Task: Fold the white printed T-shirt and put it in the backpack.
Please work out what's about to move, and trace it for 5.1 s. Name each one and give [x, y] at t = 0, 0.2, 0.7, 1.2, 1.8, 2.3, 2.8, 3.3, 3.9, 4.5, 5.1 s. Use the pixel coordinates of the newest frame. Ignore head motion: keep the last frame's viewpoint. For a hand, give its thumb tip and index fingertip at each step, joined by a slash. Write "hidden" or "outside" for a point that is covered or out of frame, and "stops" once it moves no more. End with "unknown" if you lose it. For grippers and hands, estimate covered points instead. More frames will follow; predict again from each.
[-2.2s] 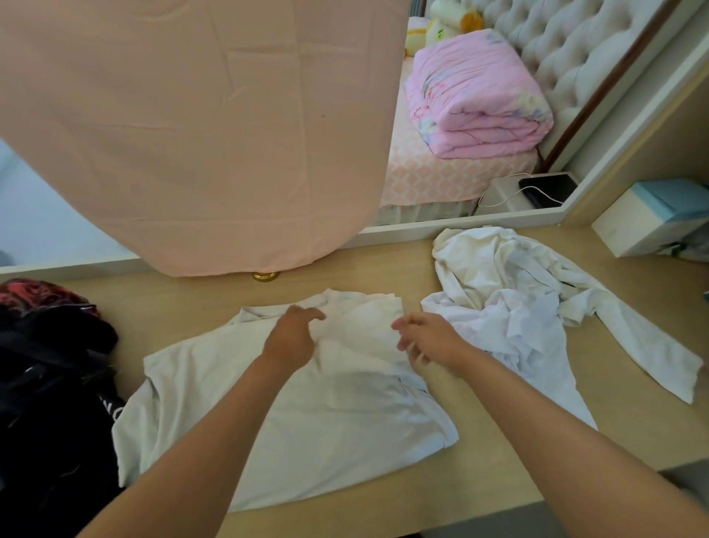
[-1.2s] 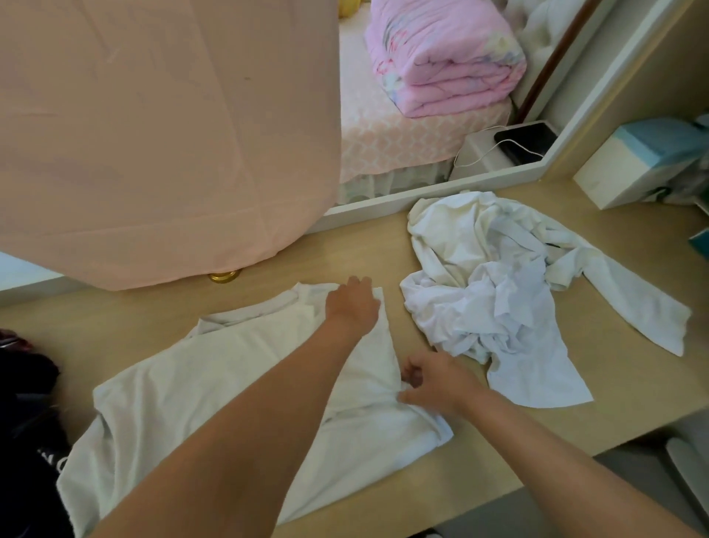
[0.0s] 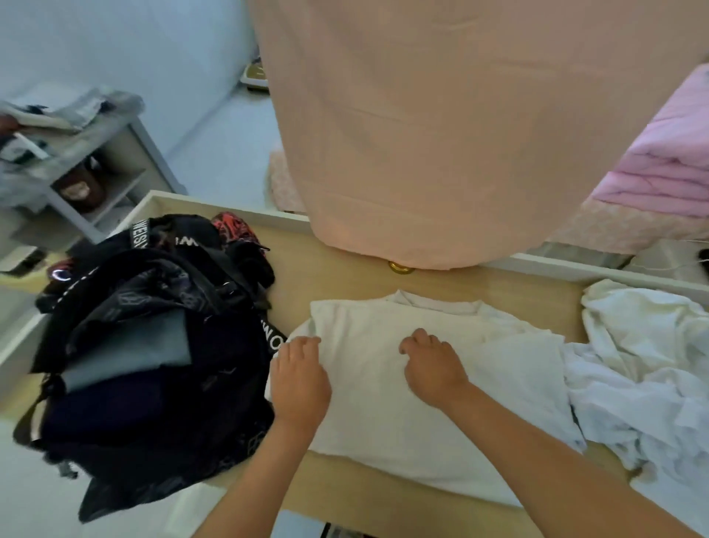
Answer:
cream-white T-shirt: [415, 399] [396, 373] [383, 399] [410, 385] [430, 403] [434, 396] [421, 401] [455, 400] [428, 397] [397, 406] [395, 398]
left hand: [315, 378]/[317, 349] [271, 367]/[268, 345] [272, 351]/[266, 340] [328, 333]/[326, 321] [331, 365]/[335, 366] [333, 374]/[332, 359] [315, 393]/[305, 395] [433, 409]/[422, 407] [393, 426]/[393, 391] [362, 401]/[372, 378] [339, 376]/[342, 372]
right hand: [414, 360]/[402, 348] [322, 344]/[299, 329] [275, 314]/[272, 317] [380, 307]/[369, 310] [388, 371]/[388, 369] [368, 345]/[371, 336] [344, 337]/[325, 336] [464, 345]/[445, 341] [432, 413]/[429, 371] [442, 436]/[437, 397] [481, 399]/[463, 373]

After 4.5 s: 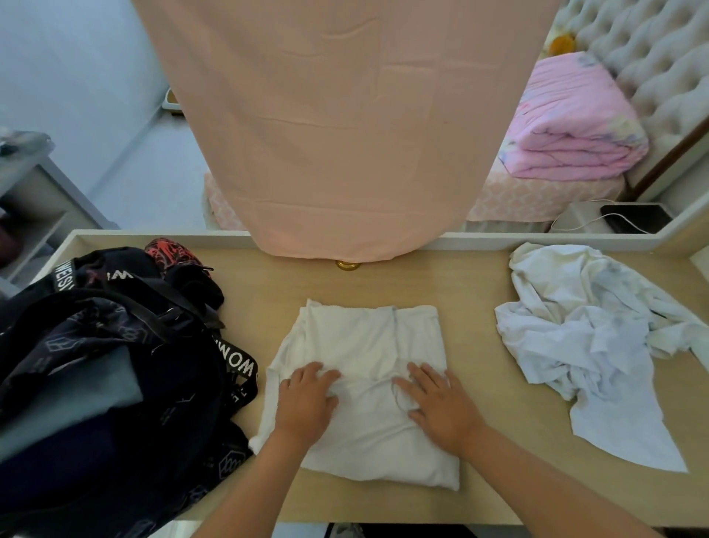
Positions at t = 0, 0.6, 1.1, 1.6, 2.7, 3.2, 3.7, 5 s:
cream-white T-shirt: [366, 394] [362, 386] [355, 383] [356, 393] [362, 396] [366, 421] [360, 436] [359, 383]
left hand: [332, 396]/[339, 372] [305, 377]/[308, 373] [295, 432]/[285, 405] [297, 451]/[322, 407] [311, 331]/[318, 326] [311, 468]/[329, 453] [338, 445]/[326, 400] [372, 476]/[365, 410]
right hand: [411, 411]/[401, 377] [439, 369]/[421, 350] [425, 402]/[432, 373] [450, 431]/[432, 392] [407, 315]/[402, 316] [443, 442]/[435, 433] [394, 435]/[393, 382] [407, 468]/[377, 402]

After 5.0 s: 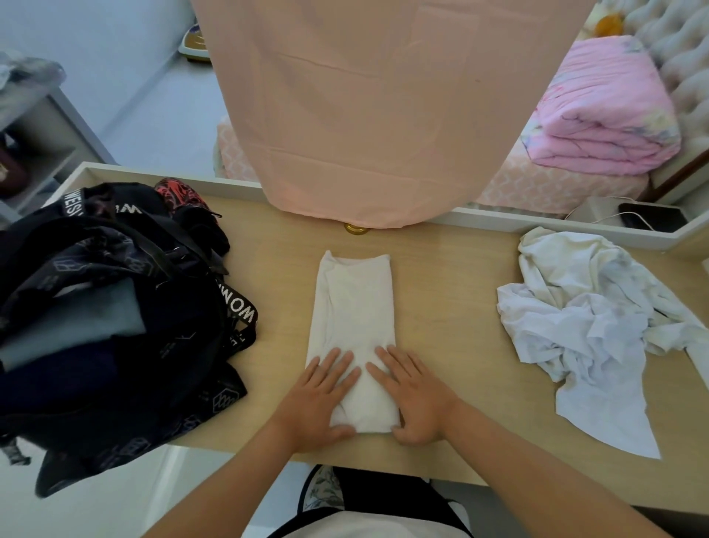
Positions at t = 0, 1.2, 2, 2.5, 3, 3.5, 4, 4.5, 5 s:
cream-white T-shirt: [356, 342] [361, 314] [366, 327] [368, 319] [362, 318] [347, 338] [198, 383] [117, 314] [149, 332]
left hand: [358, 427]/[358, 368] [371, 377]/[372, 332] [338, 315]/[328, 304] [371, 320]/[368, 297] [354, 303]/[332, 294] [332, 340]/[342, 322] [187, 378]/[158, 363] [138, 386]/[148, 364] [93, 370]/[123, 363]
right hand: [393, 424]/[371, 361] [406, 326]/[410, 310] [392, 324]/[395, 320] [370, 319]/[371, 294] [375, 316]/[379, 290] [355, 355]/[356, 284] [212, 389]/[206, 357] [136, 300]/[115, 287] [155, 311]/[127, 324]

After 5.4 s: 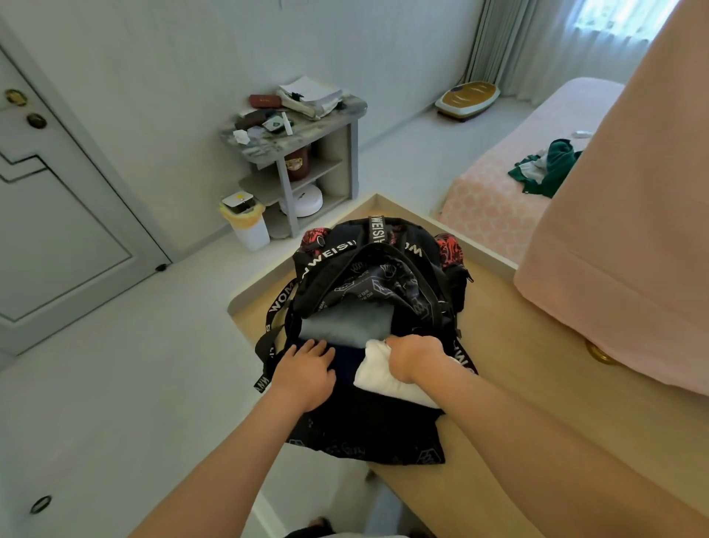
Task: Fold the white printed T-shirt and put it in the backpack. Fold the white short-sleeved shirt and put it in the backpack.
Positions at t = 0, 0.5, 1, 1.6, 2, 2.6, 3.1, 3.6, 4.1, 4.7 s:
cream-white T-shirt: [390, 375] [414, 379] [411, 378] [390, 368] [386, 367] [392, 365] [391, 374] [389, 385] [368, 375] [361, 365]
left hand: [333, 364]/[334, 341] [329, 365]/[330, 342] [389, 360]/[402, 329] [425, 400]/[439, 366] [409, 391]/[429, 371] [409, 376]/[424, 354] [409, 379]/[418, 361] [406, 388]/[416, 371] [352, 369]/[354, 342] [482, 369]/[481, 360]
right hand: [398, 363]/[391, 340] [381, 376]/[368, 372] [415, 336]/[419, 329] [445, 397]/[438, 405] [413, 414]/[407, 400] [430, 402]/[426, 396] [431, 372]/[419, 364] [440, 366]/[412, 346] [371, 385]/[377, 354] [501, 377]/[491, 370]

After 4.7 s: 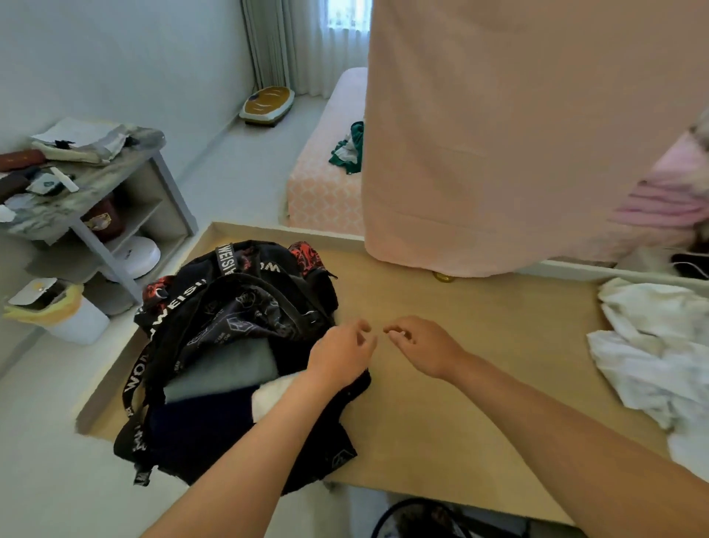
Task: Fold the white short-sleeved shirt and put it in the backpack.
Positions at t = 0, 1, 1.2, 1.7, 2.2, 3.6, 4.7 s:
white collared short-sleeved shirt with logo: [654, 383] outside outside outside [638, 347] [474, 316] [484, 314]
off-white long-sleeved shirt: [659, 311] [659, 311] [659, 311] [681, 348] [631, 351] [594, 357] [663, 361]
left hand: [375, 334]/[371, 327] [696, 362]/[692, 331] [650, 322]/[659, 317] [556, 297]/[559, 292] [517, 297]/[545, 305] [468, 336]/[472, 331] [409, 346]/[414, 326]
right hand: [391, 332]/[383, 331] [701, 339]/[694, 339] [663, 344]/[676, 315] [629, 306]/[621, 308] [585, 318]/[566, 309] [533, 347]/[520, 319] [465, 360]/[446, 328]

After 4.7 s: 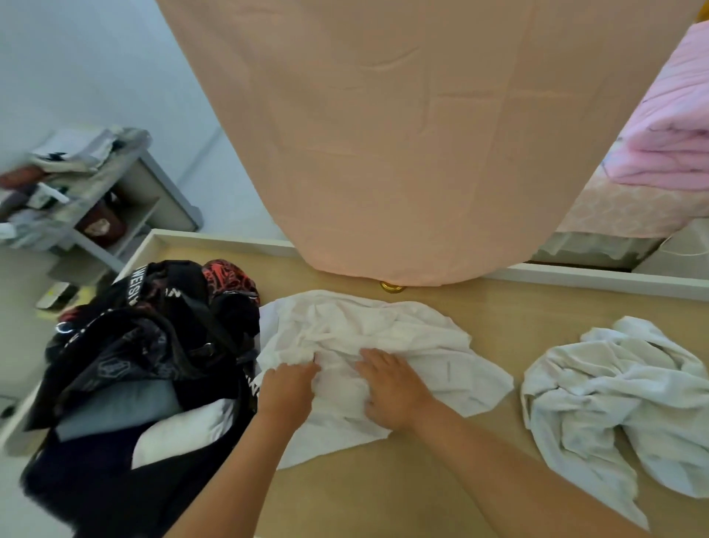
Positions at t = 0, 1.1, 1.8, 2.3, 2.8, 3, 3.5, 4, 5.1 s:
white collared short-sleeved shirt with logo: [360, 361] [335, 448] [339, 460] [448, 396] [463, 399] [452, 382] [432, 345] [448, 370] [365, 450]
left hand: [304, 383]/[319, 357] [296, 434]/[298, 391] [308, 423]/[305, 343] [352, 344]/[356, 321] [364, 349]/[368, 354] [322, 282]/[328, 282] [389, 368]/[395, 340] [415, 317]/[430, 314] [335, 462]/[343, 430]
right hand: [365, 401]/[352, 360] [342, 503]/[360, 511] [325, 367]/[329, 374] [480, 338]/[492, 283] [449, 439]/[436, 409] [470, 375]/[459, 355] [446, 378]/[477, 341] [500, 346]/[489, 338] [416, 485]/[427, 495]

